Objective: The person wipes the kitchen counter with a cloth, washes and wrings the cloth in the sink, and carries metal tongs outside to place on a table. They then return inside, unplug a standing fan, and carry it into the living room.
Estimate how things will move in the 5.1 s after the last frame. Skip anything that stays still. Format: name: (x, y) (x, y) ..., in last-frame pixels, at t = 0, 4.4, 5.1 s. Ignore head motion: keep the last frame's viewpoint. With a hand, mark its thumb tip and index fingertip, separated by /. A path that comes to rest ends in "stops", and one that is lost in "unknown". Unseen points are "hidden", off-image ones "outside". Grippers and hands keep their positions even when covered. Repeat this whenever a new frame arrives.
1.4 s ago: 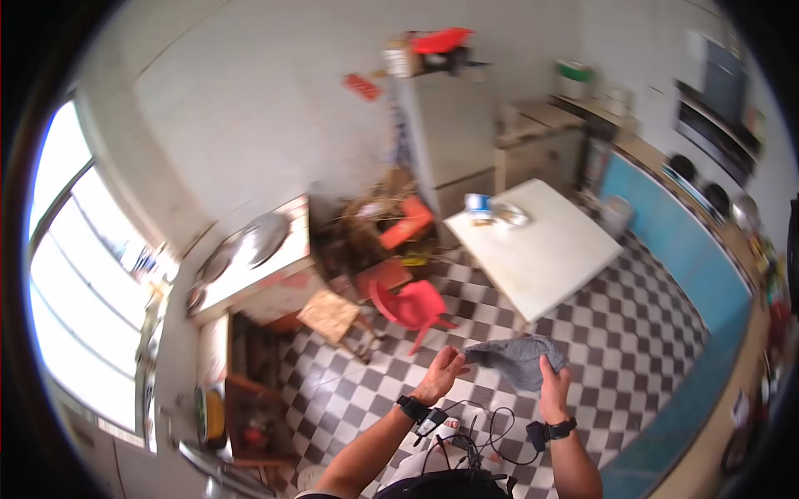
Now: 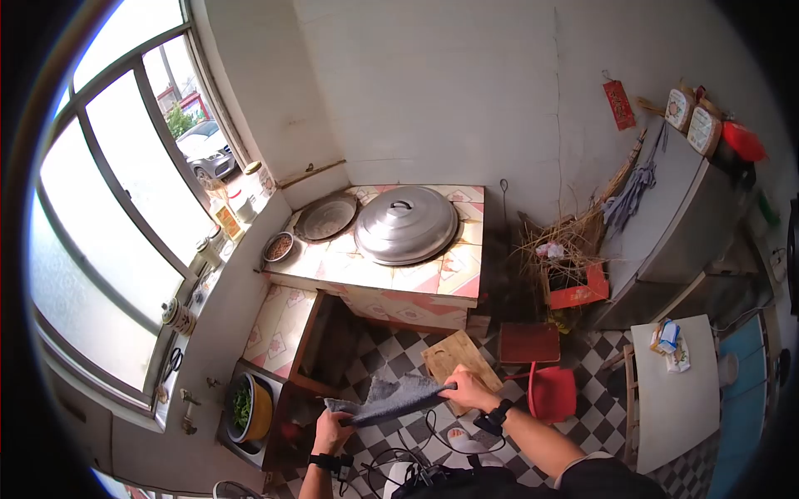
gray cleaning cloth: (393, 399) (468, 209) (442, 268)
left hand: (356, 429)/(350, 415) (297, 325)/(297, 328) (290, 378)/(293, 379)
right hand: (443, 399)/(443, 387) (469, 225)/(466, 216) (436, 277)/(443, 270)

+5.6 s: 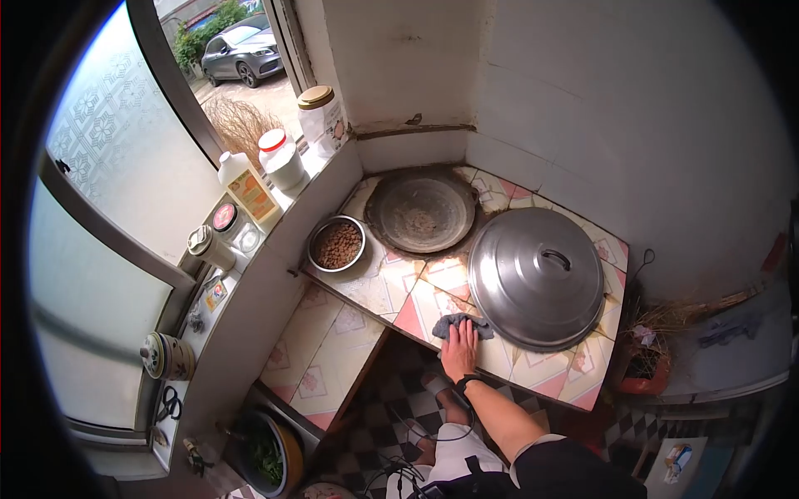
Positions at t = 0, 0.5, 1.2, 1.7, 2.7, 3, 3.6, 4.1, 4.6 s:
gray cleaning cloth: (461, 327) (433, 302) (397, 268) (392, 266) (405, 267) (405, 267) (406, 268) (407, 268) (366, 285)
metal bowl of beans: (337, 243) (337, 243) (337, 243) (329, 281) (329, 315) (353, 257) (352, 241) stops
long metal tongs: hidden hidden hidden (316, 234) (316, 234) (316, 234) (316, 234) (321, 255) (302, 387)

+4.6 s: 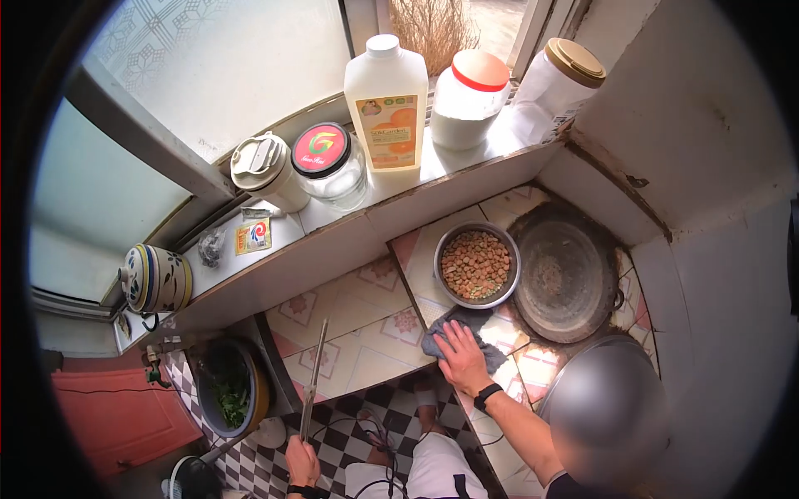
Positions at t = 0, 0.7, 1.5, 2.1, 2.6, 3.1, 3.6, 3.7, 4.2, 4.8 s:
gray cleaning cloth: (459, 336) (376, 309) (349, 412) (367, 367) (388, 318) (378, 355) (415, 379) (422, 383) (403, 381) (306, 419)
long metal tongs: (311, 389) (293, 463) (286, 473) (291, 469) (295, 465) (294, 468) (293, 473) (290, 474) (288, 479) (278, 471)
left hand: (306, 444)/(303, 443) outside outside unknown
right hand: (444, 358)/(441, 333) (360, 322)/(361, 301) (357, 421)/(343, 416) unknown

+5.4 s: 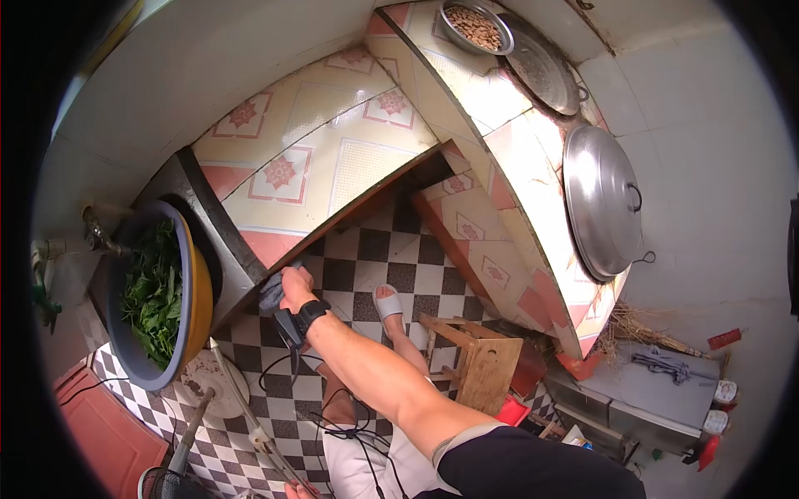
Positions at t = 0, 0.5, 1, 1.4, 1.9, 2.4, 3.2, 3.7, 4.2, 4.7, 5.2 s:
gray cleaning cloth: (277, 289) (458, 166) (469, 153) (369, 41) (389, 69) (460, 167) (525, 240) (545, 336) (541, 340) (563, 317) (575, 361)
long metal tongs: (258, 434) (275, 414) (309, 400) (317, 408) (325, 410) (305, 416) (288, 398) (288, 319) (583, 238) (592, 253) (591, 282)
left hand: (302, 488)/(294, 482) (313, 465)/(309, 462) (355, 446)/(358, 439) (365, 440)/(369, 436) (376, 441)/(377, 434) (361, 450)/(364, 441) (342, 448)/(348, 442) (308, 406)/(306, 403) (570, 290)/(552, 294) (573, 268)/(566, 259) (572, 290)/(574, 279)
right hand: (285, 270)/(286, 267) (464, 193)/(463, 165) (481, 185)/(471, 170) (376, 57)/(379, 55) (399, 83)/(400, 80) (469, 174)/(466, 168) (526, 266)/(526, 258) (547, 346)/(547, 341) (553, 347)/(544, 347) (566, 321)/(559, 316) (577, 361)/(571, 357)

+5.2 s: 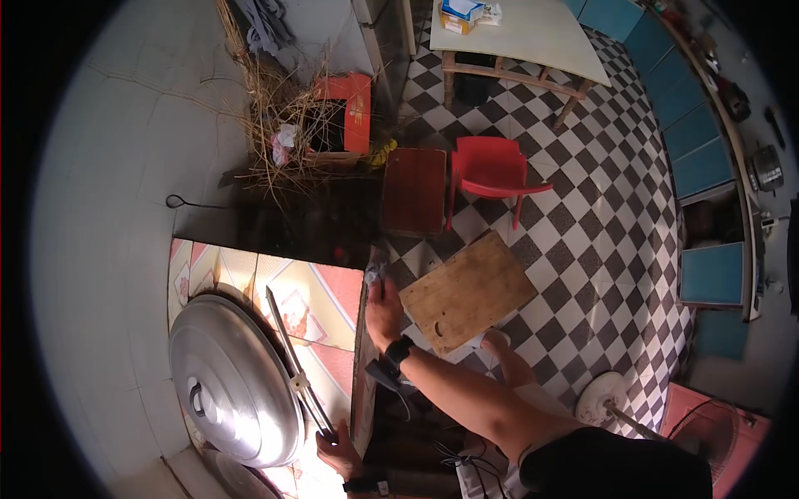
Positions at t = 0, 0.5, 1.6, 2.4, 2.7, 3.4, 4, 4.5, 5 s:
gray cleaning cloth: (375, 273) (371, 262) (373, 338) outside outside outside outside outside (425, 477)
long metal tongs: (298, 379) (292, 354) (318, 360) outside outside outside outside outside outside
left hand: (340, 421)/(336, 436) (350, 392)/(339, 395) (362, 416)/(359, 427) outside outside outside outside outside outside
right hand: (375, 279)/(376, 284) (380, 257)/(378, 259) (368, 320)/(364, 309) outside outside outside outside outside (430, 476)/(428, 472)

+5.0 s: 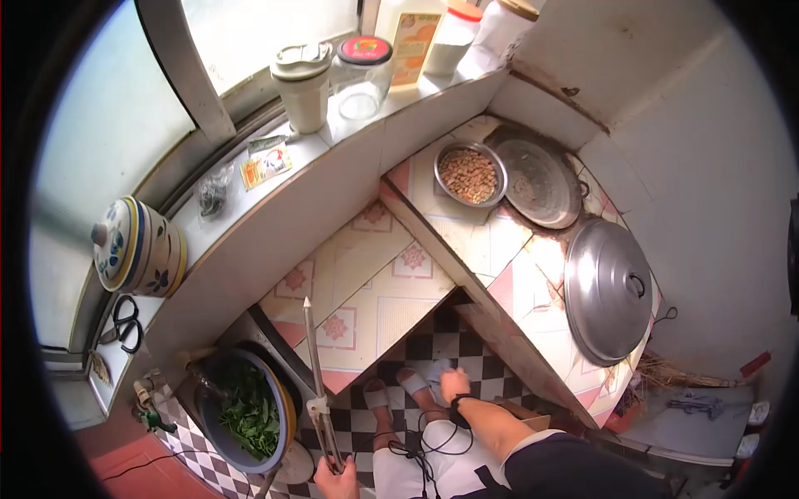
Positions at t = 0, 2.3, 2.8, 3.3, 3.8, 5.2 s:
gray cleaning cloth: (439, 371) hidden outside outside hidden hidden

